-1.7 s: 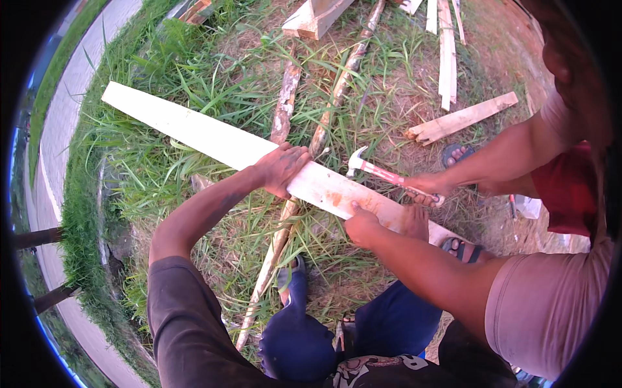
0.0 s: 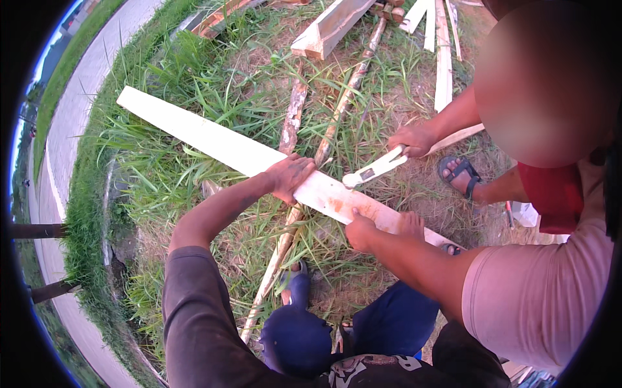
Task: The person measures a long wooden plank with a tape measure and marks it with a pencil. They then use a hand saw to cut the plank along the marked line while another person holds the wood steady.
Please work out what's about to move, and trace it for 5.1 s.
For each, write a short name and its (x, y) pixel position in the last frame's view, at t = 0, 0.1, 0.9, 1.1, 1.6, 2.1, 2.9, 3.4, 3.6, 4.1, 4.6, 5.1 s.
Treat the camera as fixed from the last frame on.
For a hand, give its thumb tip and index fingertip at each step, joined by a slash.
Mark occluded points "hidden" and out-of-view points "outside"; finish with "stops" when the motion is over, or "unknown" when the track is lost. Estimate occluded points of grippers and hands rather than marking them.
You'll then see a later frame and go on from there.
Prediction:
left hand: (293, 200)/(313, 165) (293, 200)/(313, 166) (298, 200)/(302, 158) (293, 227)/(291, 184) (297, 228)/(293, 183) (306, 216)/(322, 165) (311, 204)/(318, 164) (312, 206)/(317, 165) (316, 203)/(322, 163) (315, 204)/(320, 164) (313, 202)/(316, 159) (296, 256)/(295, 225)
right hand: (355, 247)/(362, 234) (355, 247)/(361, 236) (384, 236)/(401, 205) (376, 238)/(393, 204) (378, 233)/(395, 204) (366, 199)/(362, 184) (344, 195)/(342, 186) (368, 212)/(351, 218) (388, 234)/(372, 230) (389, 227)/(377, 230) (394, 243)/(415, 217) (395, 244)/(415, 210)

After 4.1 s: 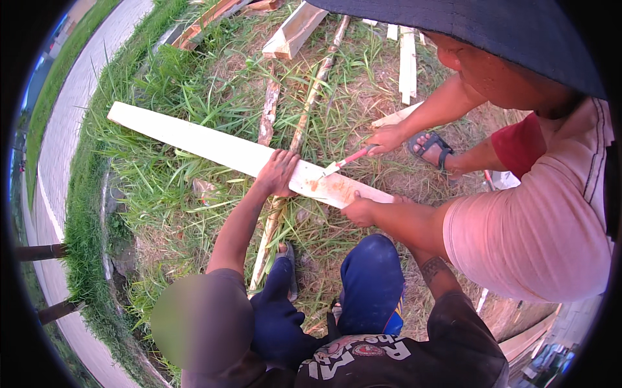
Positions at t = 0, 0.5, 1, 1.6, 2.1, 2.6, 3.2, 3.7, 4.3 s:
left hand: (297, 192)/(297, 155) (296, 191)/(293, 151) (284, 242)/(281, 214) (285, 198)/(285, 157) (268, 189)/(276, 145) (251, 181)/(253, 142) (253, 179)/(256, 137) (254, 178)/(257, 137) (250, 181)/(253, 137)
right hand: (370, 208)/(359, 212) (375, 222)/(392, 195) (377, 225)/(393, 190) (371, 216)/(380, 189) (330, 198)/(331, 183) (299, 163)/(292, 161) (339, 200)/(316, 208) (334, 204)/(328, 201) (368, 225)/(363, 205)

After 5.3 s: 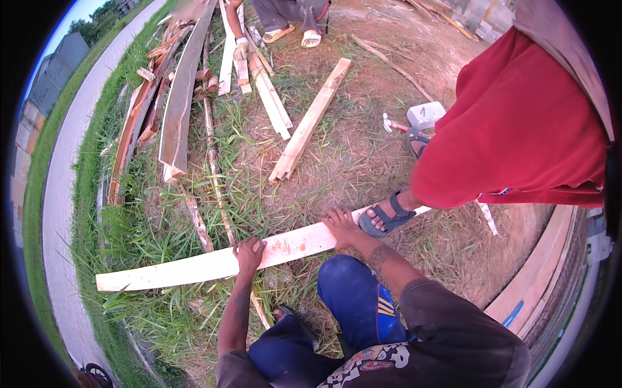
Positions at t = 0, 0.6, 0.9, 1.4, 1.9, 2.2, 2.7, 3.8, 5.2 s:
left hand: (266, 245)/(258, 239) (238, 237)/(236, 235) (223, 219)/(224, 218) (272, 236)/(279, 220) (291, 237)/(284, 207) (292, 243)/(288, 207) (296, 251)/(300, 216) (308, 250)/(300, 215) (272, 260)/(282, 228)
right hand: (338, 251)/(322, 218) (320, 251)/(306, 216) (317, 245)/(304, 211) (305, 234)/(300, 207) (376, 291)/(397, 276) (373, 297)/(393, 279) (377, 281)/(379, 275) (365, 225)/(373, 201) (494, 241)/(499, 233)

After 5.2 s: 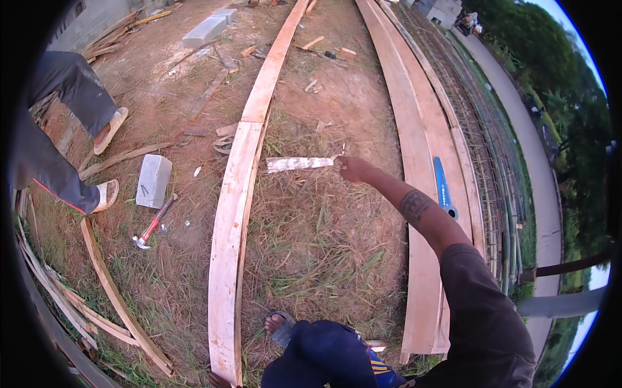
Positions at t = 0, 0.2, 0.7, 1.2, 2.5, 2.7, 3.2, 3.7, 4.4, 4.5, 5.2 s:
black and yellow tape measure: (329, 54) (329, 54) (329, 54) (329, 54) (342, 16) outside outside outside outside outside outside
left hand: (244, 384)/(218, 369) (250, 381)/(222, 368) (324, 228)/(259, 203) (368, 51)/(316, 50) (363, 7)/(335, 3) outside outside outside outside outside outside
right hand: (341, 178)/(338, 160) (379, 207)/(380, 203) (462, 290)/(453, 287) (389, 45)/(382, 40) (335, 18)/(337, 29) outside outside outside outside outside outside

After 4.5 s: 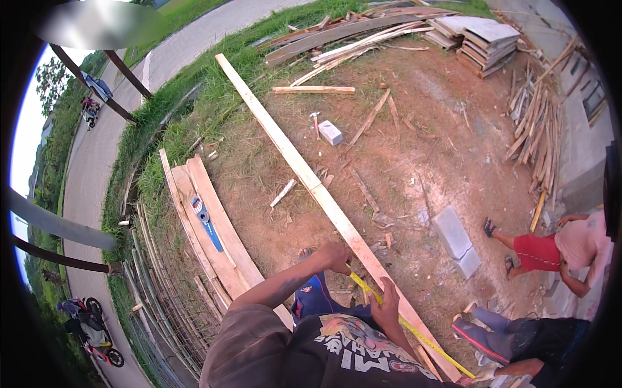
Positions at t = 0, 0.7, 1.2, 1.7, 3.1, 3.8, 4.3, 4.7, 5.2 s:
black and yellow tape measure: (346, 269) (288, 204) (232, 131) (219, 89) (213, 64) (213, 68) (231, 74) stops
left hand: (345, 274)/(343, 263) (278, 201)/(282, 198) (231, 133)/(235, 133) (220, 92)/(224, 93) (213, 64)/(215, 66) (214, 68)/(215, 69) (231, 77)/(232, 78) stops
right hand: (373, 294)/(384, 280) (338, 247)/(344, 261) (266, 142)/(268, 150) (227, 90)/(230, 94) (224, 79)/(225, 79) (218, 76)/(220, 77) (214, 87)/(214, 89) (209, 95)/(210, 97) (212, 91)/(212, 93)

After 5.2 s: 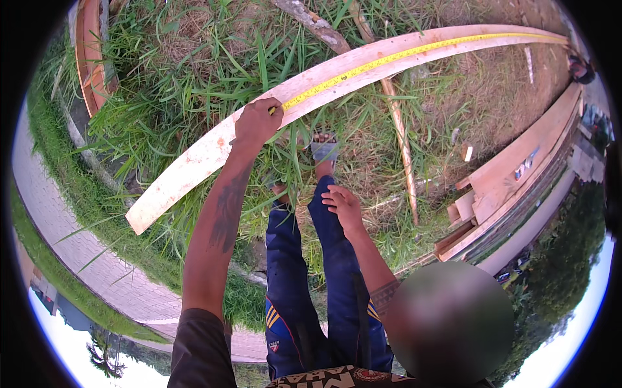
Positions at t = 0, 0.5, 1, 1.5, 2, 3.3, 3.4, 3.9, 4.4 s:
black and yellow tape measure: (272, 111) (272, 112) (271, 110) (275, 108) (277, 108) (246, 123) (240, 127) (208, 151) (219, 145)
left hand: (279, 110)/(276, 108) (278, 111)/(275, 108) (277, 108)/(260, 107) (279, 106)/(262, 104) (278, 106)/(261, 100) (250, 123)/(237, 120) (245, 126)/(232, 123) (218, 147)/(210, 150) (218, 144)/(203, 141)
right hand: (333, 191)/(328, 187) (330, 170)/(332, 146) (320, 122)/(319, 86) (327, 121)/(327, 84) (323, 120)/(329, 84) (297, 139)/(297, 102) (297, 140)/(298, 102) (298, 139)/(302, 101) (267, 158)/(263, 124)

